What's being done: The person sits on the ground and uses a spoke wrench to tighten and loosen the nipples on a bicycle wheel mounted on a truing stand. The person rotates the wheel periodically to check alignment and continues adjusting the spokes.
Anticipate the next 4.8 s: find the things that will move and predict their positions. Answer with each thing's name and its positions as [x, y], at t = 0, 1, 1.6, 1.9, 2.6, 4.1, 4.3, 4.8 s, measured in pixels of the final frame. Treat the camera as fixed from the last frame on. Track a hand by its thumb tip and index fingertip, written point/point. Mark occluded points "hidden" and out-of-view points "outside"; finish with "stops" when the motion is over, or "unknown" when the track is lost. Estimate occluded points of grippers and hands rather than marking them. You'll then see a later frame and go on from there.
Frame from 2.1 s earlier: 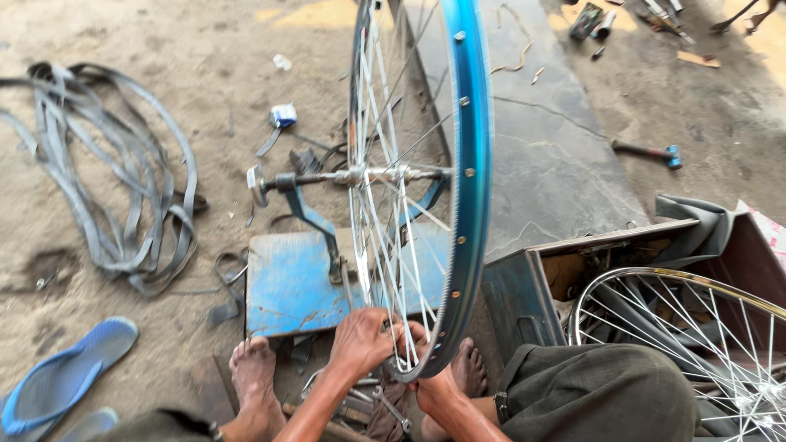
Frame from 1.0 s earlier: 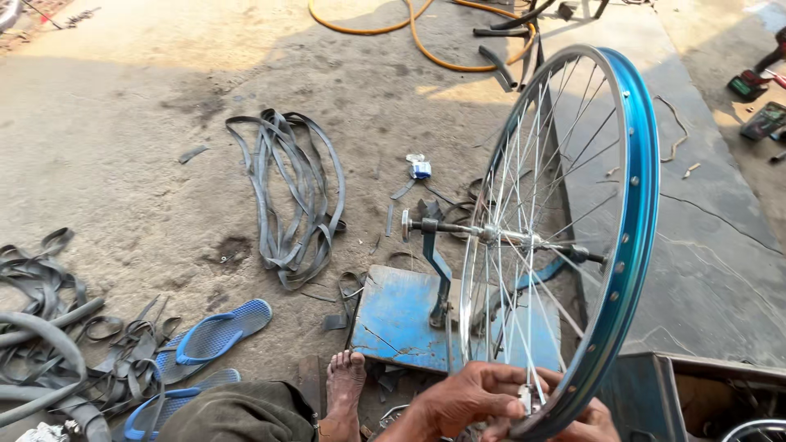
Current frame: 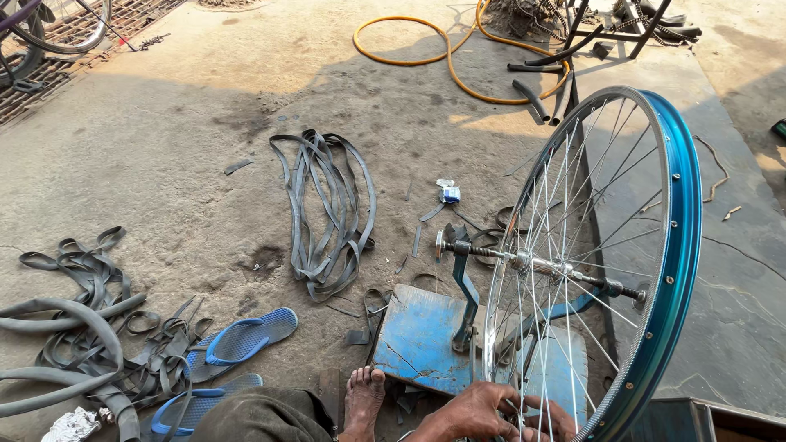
small round metal spoke wrench: hidden [517, 416] [518, 408] [517, 409] [541, 399] [526, 410] [521, 415] [518, 412]
left hand: [513, 440]/[519, 407] [548, 399]/[527, 392] [551, 396]/[526, 393] [549, 395]/[521, 394] [534, 387]/[521, 365] [535, 383]/[516, 358] [535, 384]/[515, 357] [527, 385]/[523, 380]
right hand: [522, 421]/[529, 397] [514, 424]/[516, 416] [522, 413]/[523, 407] [523, 418]/[524, 406] [550, 403]/[552, 385] [529, 404]/[525, 399] [524, 405]/[523, 399] [523, 410]/[529, 403]

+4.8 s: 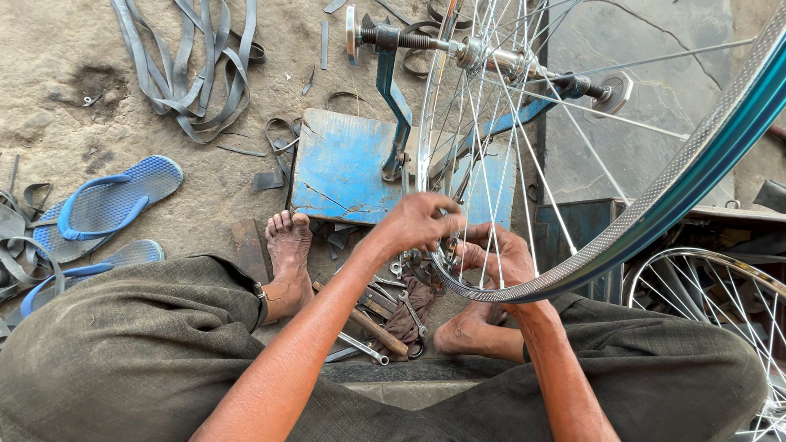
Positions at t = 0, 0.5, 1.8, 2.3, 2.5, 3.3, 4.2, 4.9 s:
small round metal spoke wrench: [452, 249] [451, 257] hidden [450, 249] [456, 247] [466, 235] stops
left hand: [463, 222]/[457, 217] [464, 256]/[461, 242] [467, 256]/[443, 238] [471, 182]/[451, 158] [470, 180]/[451, 163] [464, 217]/[456, 185] [454, 165]/[454, 181] [468, 204]/[449, 180]
right hand: [459, 248]/[462, 239] [466, 257]/[462, 237] [462, 254]/[459, 237] [460, 239]/[460, 237] [465, 235]/[462, 234] [477, 227]/[473, 225] stops

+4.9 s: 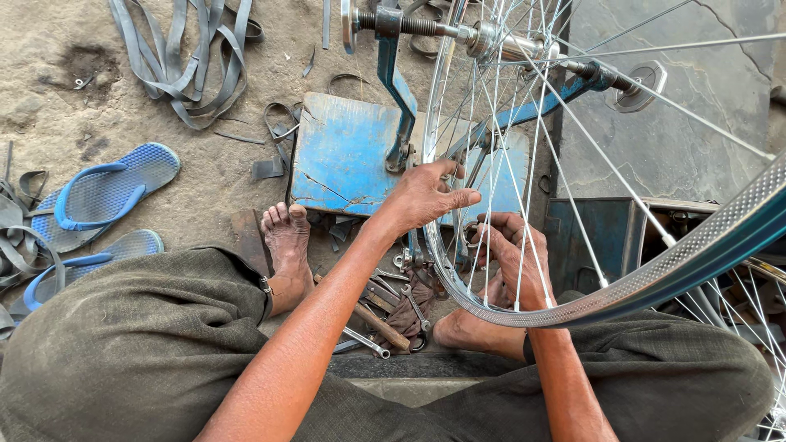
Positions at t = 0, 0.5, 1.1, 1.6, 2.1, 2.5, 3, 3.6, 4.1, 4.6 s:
blue-rimmed bicycle wheel: [540, 76] [543, 70] [542, 71] [542, 72] [543, 71] [544, 71] [543, 67] [560, 71] [603, 91] [574, 89]
left hand: [476, 200]/[456, 173] [458, 130]/[442, 134] [564, 170]/[536, 103] [506, 167]/[469, 118] [436, 154]/[407, 136] [434, 150]/[412, 137] [431, 147]/[411, 138] [436, 133]/[417, 124] [470, 119]/[463, 103] [393, 202]/[395, 203]
right hand: [485, 227]/[480, 222] [487, 223]/[482, 216] [485, 224]/[480, 221] [488, 224]/[484, 217] [490, 227]/[486, 217] [485, 226]/[485, 218] [488, 222]/[484, 214] [547, 212]/[535, 212] [692, 277]/[676, 274] [664, 399]/[631, 364]

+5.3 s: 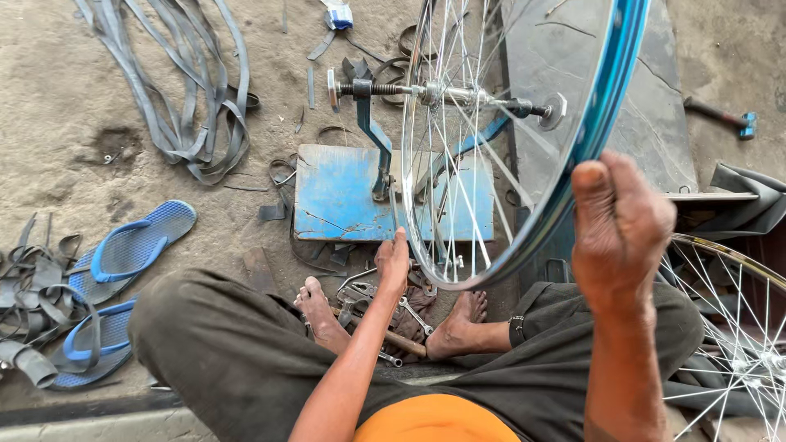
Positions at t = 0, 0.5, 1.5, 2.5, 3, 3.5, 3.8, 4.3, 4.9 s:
blue-rimmed bicycle wheel: [497, 104] [502, 99] [498, 97] [497, 95] [487, 93] [485, 86] [486, 89] stops
left hand: [401, 229]/[402, 252] [399, 220]/[403, 238] [397, 219]/[396, 225] [398, 219]/[395, 228] [395, 216]/[397, 233] [391, 215]/[384, 227] [398, 244]/[380, 234] [399, 236]/[387, 240] [407, 228]/[396, 242]
right hand: [586, 165]/[574, 173] [469, 307]/[468, 274] [433, 302]/[432, 289] [436, 302]/[433, 283] [452, 291]/[451, 274] [493, 240]/[496, 228] [507, 248]/[508, 236] [500, 252]/[501, 236] [444, 218]/[446, 196]

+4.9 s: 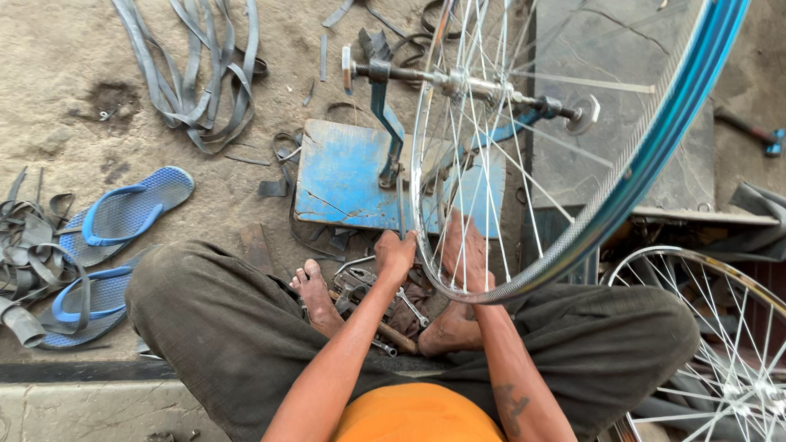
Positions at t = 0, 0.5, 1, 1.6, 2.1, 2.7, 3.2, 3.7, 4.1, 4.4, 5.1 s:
left hand: [414, 232]/[402, 246] [415, 227]/[401, 245] [412, 223]/[399, 239] [413, 223]/[403, 238] [395, 253]/[389, 245] [393, 230]/[387, 241] [403, 220]/[403, 247] [402, 218]/[403, 234] [402, 219]/[402, 232] [403, 220]/[401, 227] [408, 222]/[396, 221]
right hand: [454, 227]/[459, 205] [536, 213]/[516, 214] [553, 282]/[545, 254] [451, 310]/[451, 292] [451, 305]/[454, 295] [451, 305]/[450, 294] [521, 281]/[514, 264] [549, 283]/[545, 247] [447, 320]/[443, 309] [443, 317]/[441, 306] [442, 315]/[440, 304]

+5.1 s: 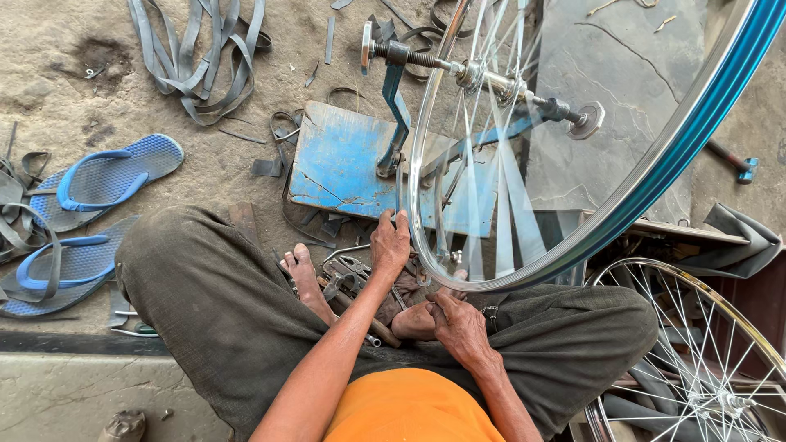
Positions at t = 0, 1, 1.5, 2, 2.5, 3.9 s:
blue-rimmed bicycle wheel: [534, 101] [529, 97] [526, 95] [526, 96] [516, 99] [525, 92]
left hand: [403, 213]/[390, 211] [402, 213]/[391, 205] [405, 219]/[391, 205] [414, 221]/[395, 203] [403, 214]/[394, 201] [410, 227]/[396, 202]
right hand: [430, 307]/[429, 296] [429, 307]/[427, 294] [436, 300]/[435, 288] [488, 265]/[484, 255] [671, 207]/[657, 174] [432, 302]/[431, 291]

